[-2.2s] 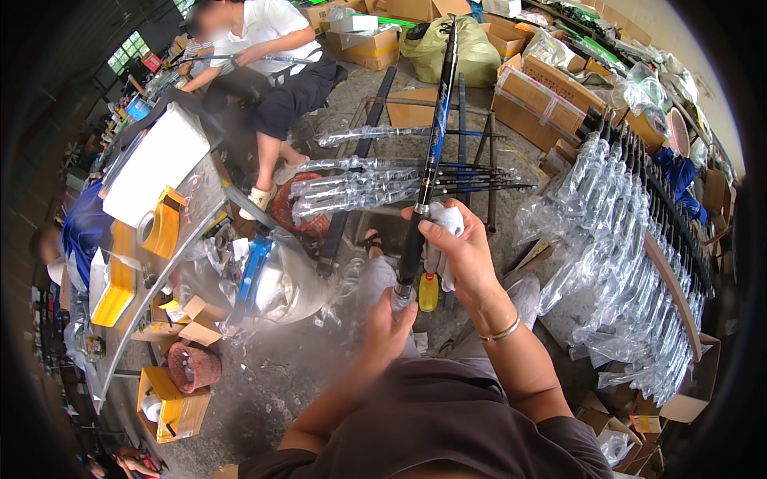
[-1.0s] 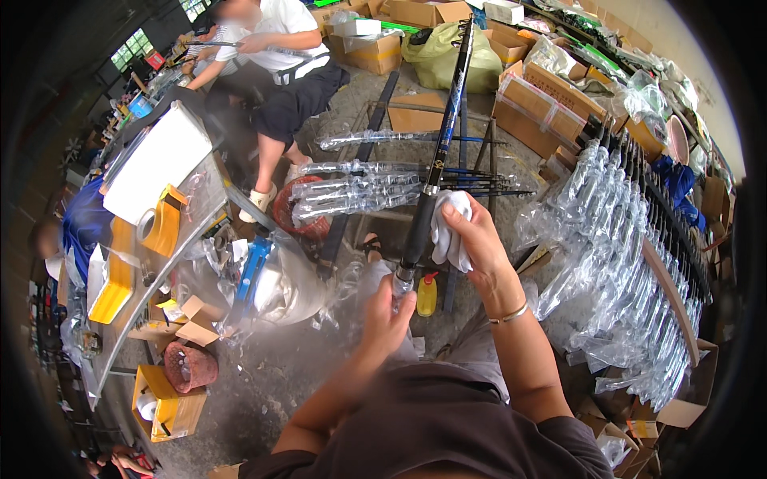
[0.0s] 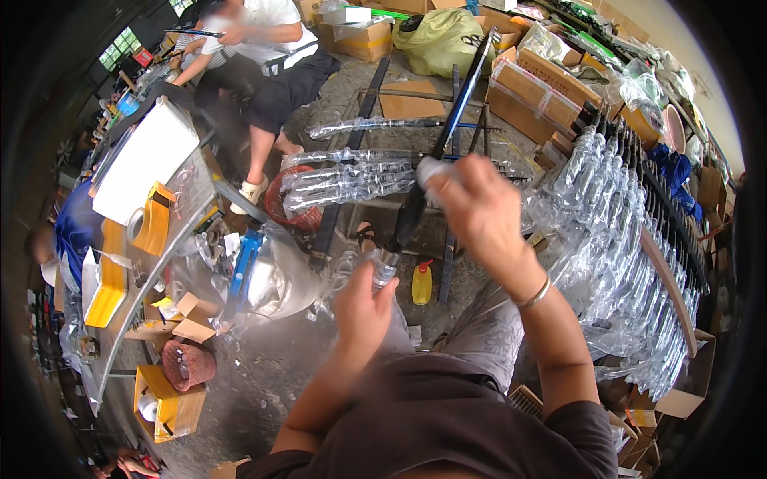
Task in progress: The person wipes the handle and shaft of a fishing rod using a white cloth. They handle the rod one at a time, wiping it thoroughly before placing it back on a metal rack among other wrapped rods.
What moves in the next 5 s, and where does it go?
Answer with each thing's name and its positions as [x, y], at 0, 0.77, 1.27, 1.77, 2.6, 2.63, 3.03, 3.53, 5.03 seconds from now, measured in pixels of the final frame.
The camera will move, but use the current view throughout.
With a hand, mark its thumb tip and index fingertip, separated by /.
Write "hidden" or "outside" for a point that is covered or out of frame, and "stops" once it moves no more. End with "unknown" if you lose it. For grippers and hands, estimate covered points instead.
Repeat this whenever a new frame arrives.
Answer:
black and blue fishing rod: [428, 170] [417, 174] [424, 190] [427, 199] [430, 196] [430, 196] [423, 192] [363, 176] [334, 194]
white cloth: [434, 176] [484, 160] [448, 210] [454, 212] [455, 210] [455, 210] [451, 211] [447, 219] [428, 250]
left hand: [396, 280]/[378, 264] [392, 286]/[394, 284] [399, 288]/[390, 283] [390, 300]/[406, 305] [391, 288]/[382, 286] [391, 287]/[381, 285] [375, 278]/[362, 265] [360, 275]/[357, 274] [330, 284]/[358, 310]
right hand: [444, 206]/[434, 188] [479, 176]/[472, 152] [436, 192]/[426, 194] [439, 199]/[435, 199] [435, 208]/[439, 201] [435, 208]/[439, 202] [435, 206]/[436, 202] [455, 210]/[433, 198] [428, 241]/[427, 233]

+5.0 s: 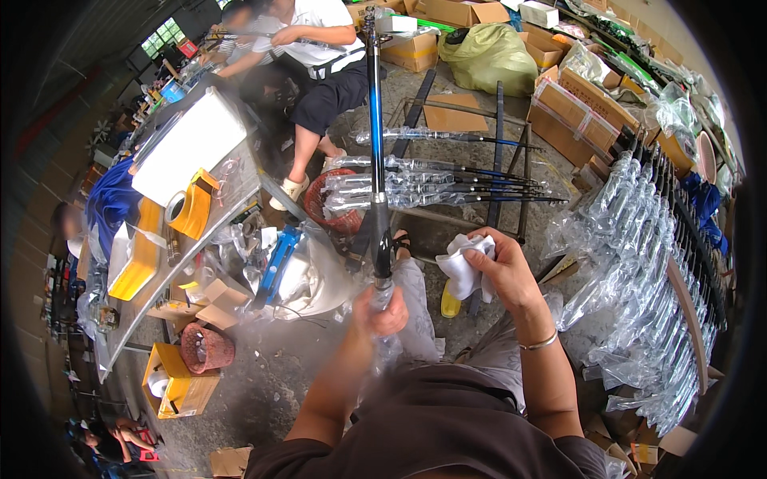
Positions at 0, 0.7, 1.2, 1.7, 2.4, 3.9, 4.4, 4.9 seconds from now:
black and blue fishing rod: [379, 199] [438, 166] [455, 174] [453, 171] [467, 164] [444, 151] [407, 128] [411, 134]
white cloth: [465, 261] [507, 228] [518, 186] [454, 278] [512, 199] [496, 247] [475, 255] [448, 265]
left hand: [367, 285]/[391, 313] [431, 265]/[425, 258] [420, 270]/[408, 252] [420, 273]/[403, 250] [433, 273]/[424, 259] [429, 267]/[427, 257] [440, 250]/[421, 232] [433, 249]/[423, 235]
right hand: [466, 251]/[465, 244] [525, 215]/[511, 200] [492, 200]/[506, 166] [443, 290]/[438, 272] [479, 204]/[490, 176] [512, 230]/[506, 222] [489, 235]/[481, 230] [454, 271]/[462, 253]

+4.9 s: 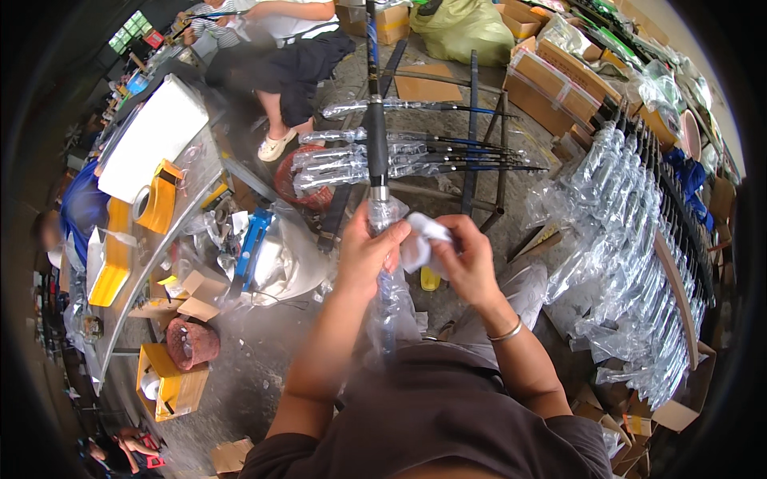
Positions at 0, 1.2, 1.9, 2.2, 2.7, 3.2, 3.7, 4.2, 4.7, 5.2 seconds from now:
black and blue fishing rod: [375, 102] [367, 121] [330, 139] [298, 151] [279, 168] [225, 213] [183, 276] [187, 273] [326, 153] [421, 158]
white cloth: [423, 239] [405, 237] [481, 286] [498, 299] [483, 294] [477, 287] [494, 284] [495, 286] [462, 257] [446, 224]
left hand: [405, 224]/[394, 210] [370, 257]/[397, 257] [350, 229]/[368, 231] [330, 232]/[352, 234] [314, 244]/[346, 239] [255, 284]/[293, 271] [230, 320]/[264, 309] [231, 318]/[267, 310] [324, 248]/[367, 253] [406, 236]/[424, 257]
right hand: [429, 247]/[437, 226] [428, 244]/[408, 241] [485, 267]/[479, 262] [508, 278]/[499, 275] [490, 268]/[480, 272] [479, 260]/[472, 267] [498, 253]/[488, 263] [497, 253]/[489, 267] [443, 213]/[429, 199] [428, 167]/[415, 154]

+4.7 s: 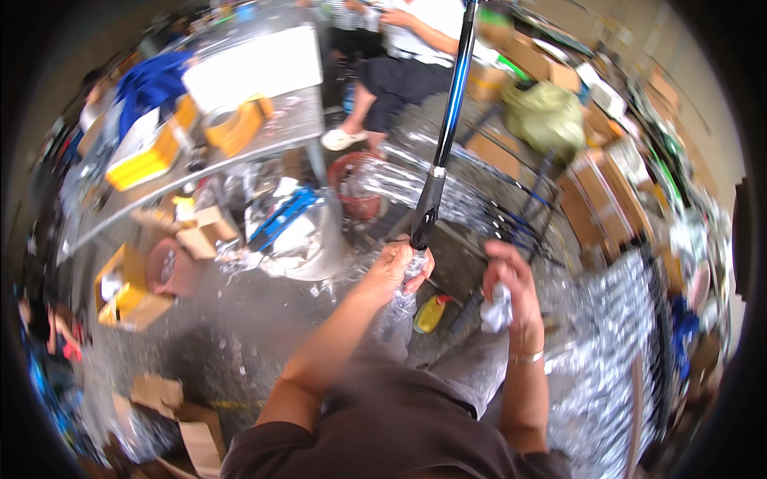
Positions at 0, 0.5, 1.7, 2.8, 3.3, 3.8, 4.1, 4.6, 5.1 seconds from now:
black and blue fishing rod: [437, 174] [501, 217] [516, 234] [518, 240] [519, 246] [521, 247] [521, 248] [524, 251] [526, 252]
white cloth: [496, 308] [499, 276] [514, 289] [516, 294] [520, 298] stops
left hand: [400, 248]/[423, 270] [458, 272]/[459, 296] [468, 284]/[465, 302] [468, 288]/[464, 310] [466, 289]/[463, 315] [468, 292]/[471, 310] [469, 294]/[474, 308] [473, 296]/[469, 311] [478, 302]/[462, 313]
right hand: [500, 267]/[490, 251] [508, 226]/[500, 211] [518, 246]/[513, 229] [521, 250]/[514, 237] [523, 256]/[517, 245] [519, 259]/[513, 243] [522, 258]/[513, 245] stops

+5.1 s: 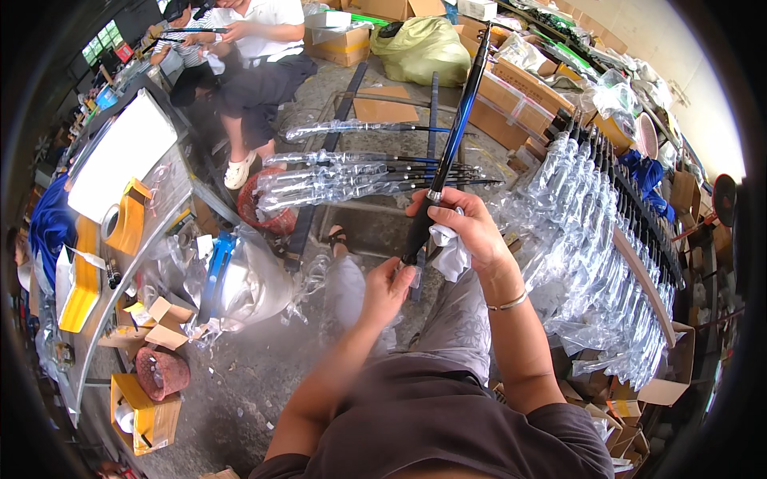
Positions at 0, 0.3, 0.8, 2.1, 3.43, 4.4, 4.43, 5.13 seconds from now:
left hand: [413, 268]/[406, 283] [414, 269]/[405, 285] [415, 270]/[407, 286] [413, 272]/[409, 285] [397, 273]/[412, 288] [399, 275]/[414, 282] [400, 274]/[414, 282] [414, 275]/[408, 280]

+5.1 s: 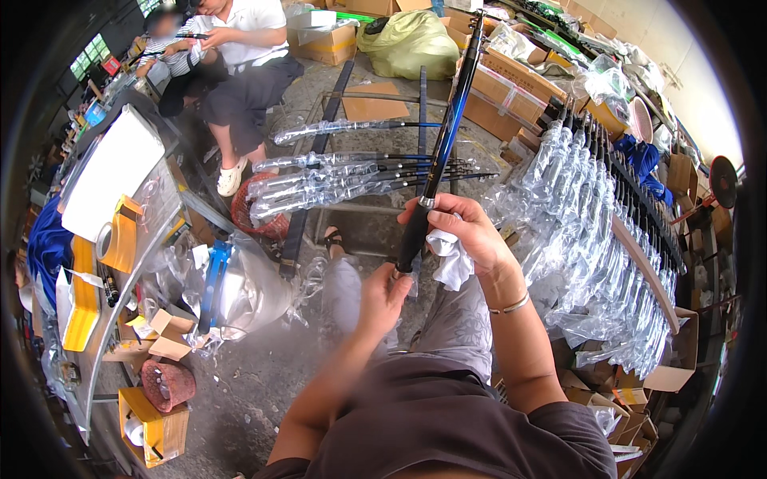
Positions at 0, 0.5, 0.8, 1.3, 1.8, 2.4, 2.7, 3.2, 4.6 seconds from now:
black and blue fishing rod: [425, 202] [429, 203] [430, 203] [429, 203] [431, 202] [413, 187] [391, 179] [401, 184] [404, 189]
white cloth: [451, 257] [453, 257] [453, 257] [451, 257] [454, 257] [452, 255] [443, 249] [433, 209] [424, 216]
left hand: [409, 277]/[403, 282] [407, 282]/[404, 273] [409, 283]/[405, 274] [414, 283]/[402, 276] [418, 285]/[399, 273] [404, 273]/[397, 265] [384, 262]/[391, 259] [390, 265]/[397, 266] [392, 266]/[404, 265]
right hand: [430, 215]/[412, 210] [435, 213]/[415, 210] [434, 217]/[415, 208] [434, 216]/[413, 209] [436, 217]/[420, 206] [441, 206]/[425, 200] [437, 221]/[435, 212] [415, 195]/[418, 185] [420, 203]/[415, 185]

